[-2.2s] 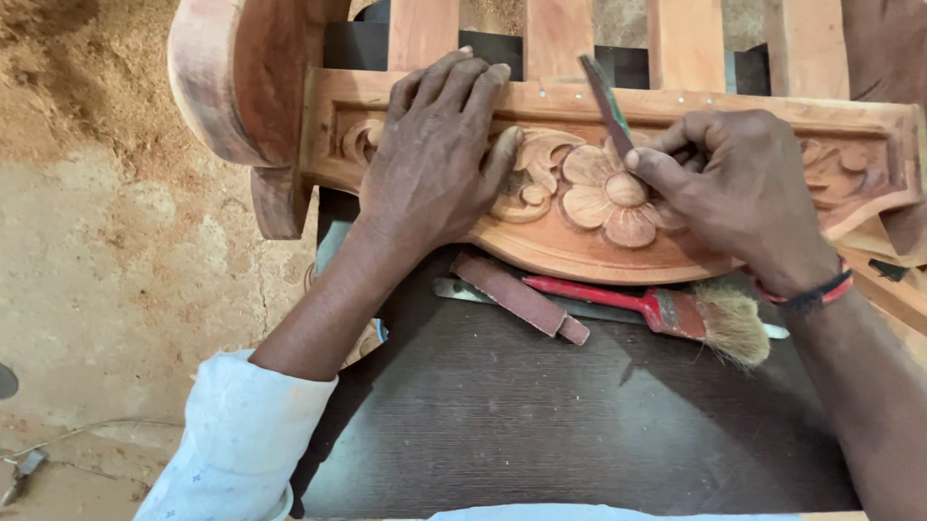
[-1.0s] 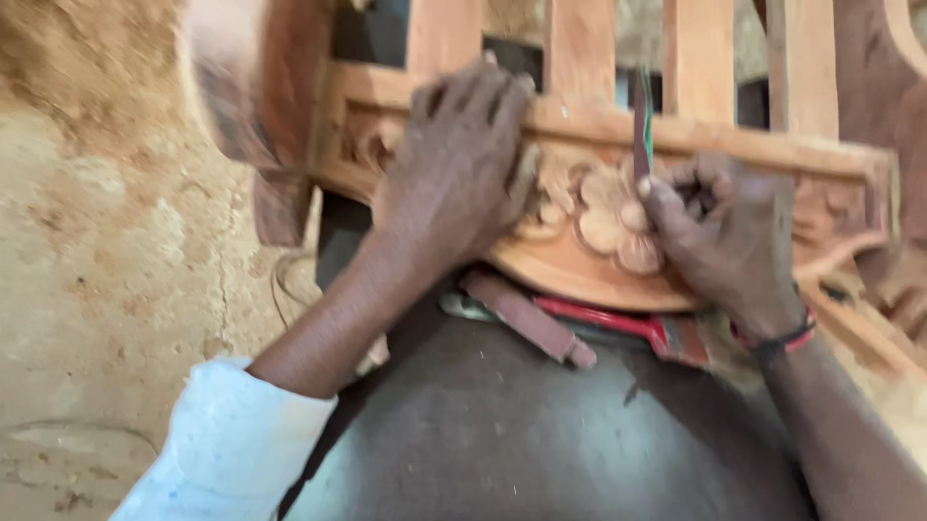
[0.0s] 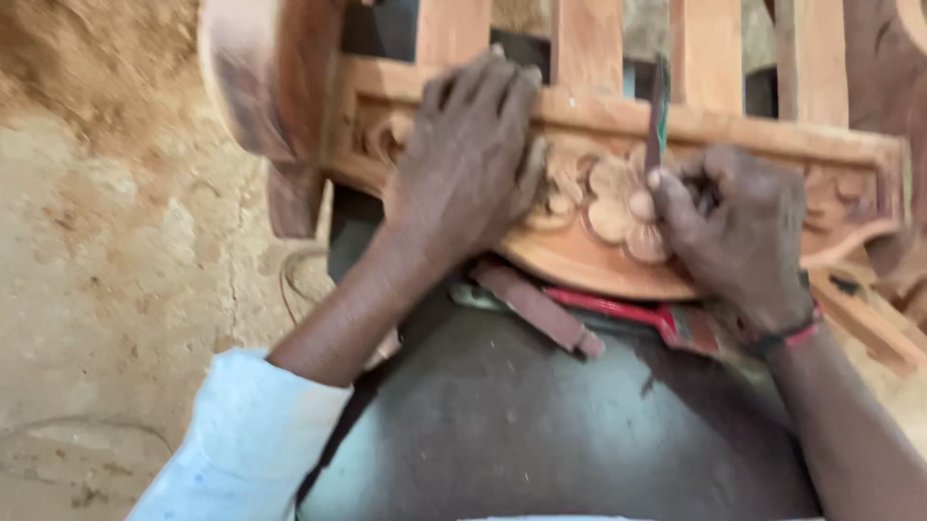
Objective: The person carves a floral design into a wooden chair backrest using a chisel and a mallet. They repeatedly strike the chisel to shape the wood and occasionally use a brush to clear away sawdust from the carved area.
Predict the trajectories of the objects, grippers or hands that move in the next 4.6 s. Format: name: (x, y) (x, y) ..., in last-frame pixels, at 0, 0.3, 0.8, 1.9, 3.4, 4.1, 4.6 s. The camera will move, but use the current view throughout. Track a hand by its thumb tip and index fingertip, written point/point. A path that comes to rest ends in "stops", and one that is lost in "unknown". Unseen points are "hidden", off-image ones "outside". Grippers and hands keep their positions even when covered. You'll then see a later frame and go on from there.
left hand: (543, 145)/(524, 78) (571, 166)/(533, 84) (564, 162)/(531, 78) (551, 169)/(522, 82) (562, 171)/(539, 88) stops

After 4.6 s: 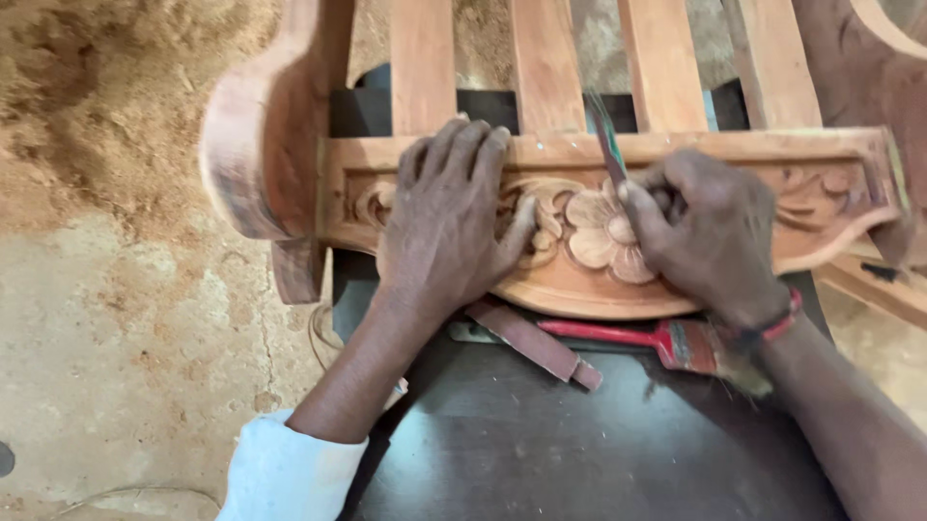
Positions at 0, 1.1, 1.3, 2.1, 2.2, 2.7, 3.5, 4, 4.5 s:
folded maroon sandpaper strip with green backing: (608, 142) (618, 132) (589, 155) (589, 150) (588, 158) (582, 149) (576, 138) (560, 145) (578, 149)
right hand: (624, 188)/(642, 193) (640, 176)/(638, 175) (628, 192)/(630, 192) (619, 197)/(633, 201) (616, 188)/(628, 192) (615, 187)/(627, 188) (618, 187)/(636, 189) (609, 186)/(622, 184) (609, 186)/(625, 185)

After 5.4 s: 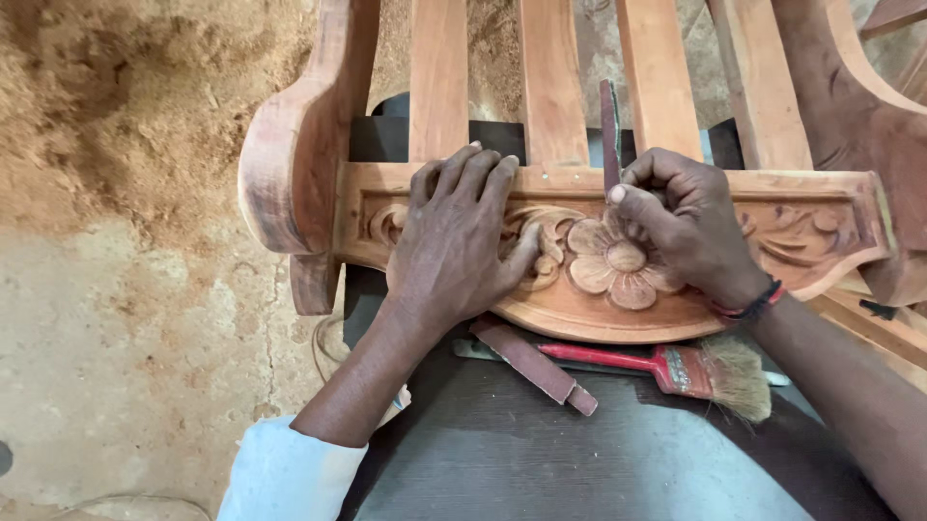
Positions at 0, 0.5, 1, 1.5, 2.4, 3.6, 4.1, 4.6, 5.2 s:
folded maroon sandpaper strip with green backing: (610, 139) (582, 135) (574, 143) (707, 96) (596, 183) (573, 172) (589, 184) (596, 182) (601, 182)
left hand: (533, 227)/(503, 159) (590, 199)/(566, 173) (599, 172)/(582, 171) (586, 170)/(579, 160) (594, 263)/(555, 152) (597, 261)/(529, 144) (602, 259)/(524, 140) stops
right hand: (613, 193)/(618, 200) (595, 187)/(595, 194) (600, 192)/(594, 178) (686, 159)/(688, 150) (627, 224)/(621, 210) (618, 212)/(618, 202) (618, 210)/(620, 200) (623, 211)/(622, 203) (623, 214)/(626, 206)

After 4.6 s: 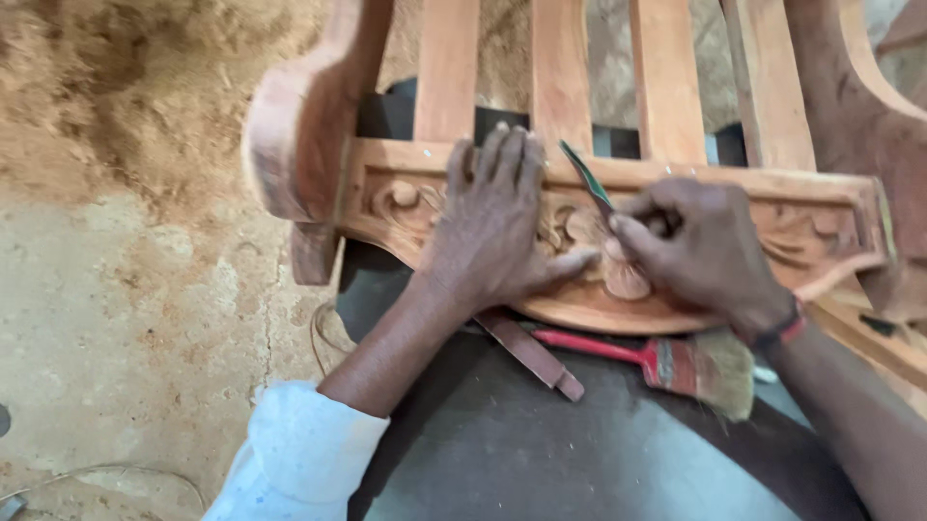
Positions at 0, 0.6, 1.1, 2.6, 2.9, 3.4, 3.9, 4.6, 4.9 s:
folded maroon sandpaper strip with green backing: (591, 184) (596, 184) (578, 168) (574, 181) (577, 184) (568, 181) (582, 190) (563, 182) (610, 189)
right hand: (615, 213)/(616, 206) (615, 217)/(619, 209) (610, 215)/(615, 205) (608, 216)/(610, 208) (610, 219)/(613, 210) (607, 223)/(612, 214) (604, 221)/(612, 214) (598, 225)/(606, 216) (625, 213)/(626, 213)

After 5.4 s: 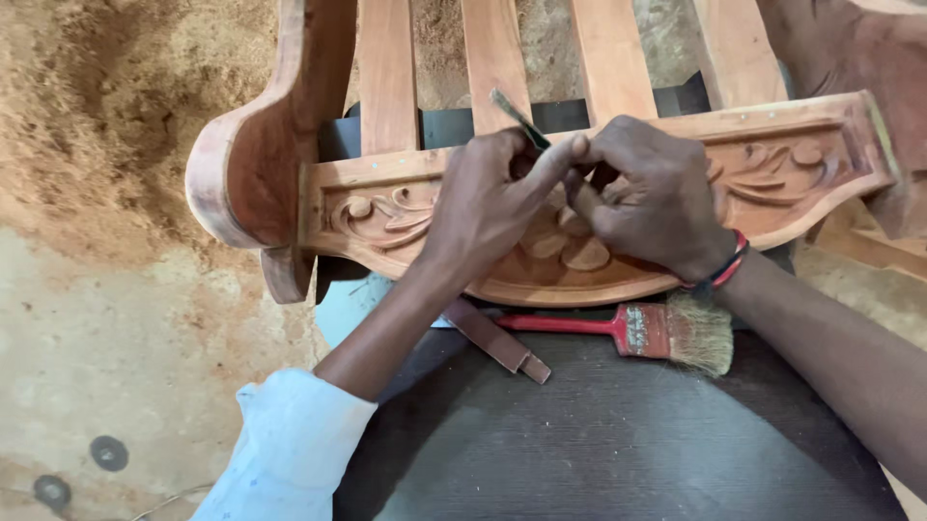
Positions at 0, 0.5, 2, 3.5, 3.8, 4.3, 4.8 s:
folded maroon sandpaper strip with green backing: (529, 130) (487, 137) (522, 145) (527, 135) (531, 139) (540, 147) (533, 153)
left hand: (568, 149)/(548, 174) (523, 161)/(517, 175) (539, 184)/(519, 200) (550, 178)/(532, 192) (553, 183)/(533, 196) (559, 186)/(534, 198) (551, 188)/(534, 201)
right hand: (569, 170)/(575, 153) (645, 127)/(650, 118) (621, 132)/(630, 133) (624, 132)/(636, 127) stops

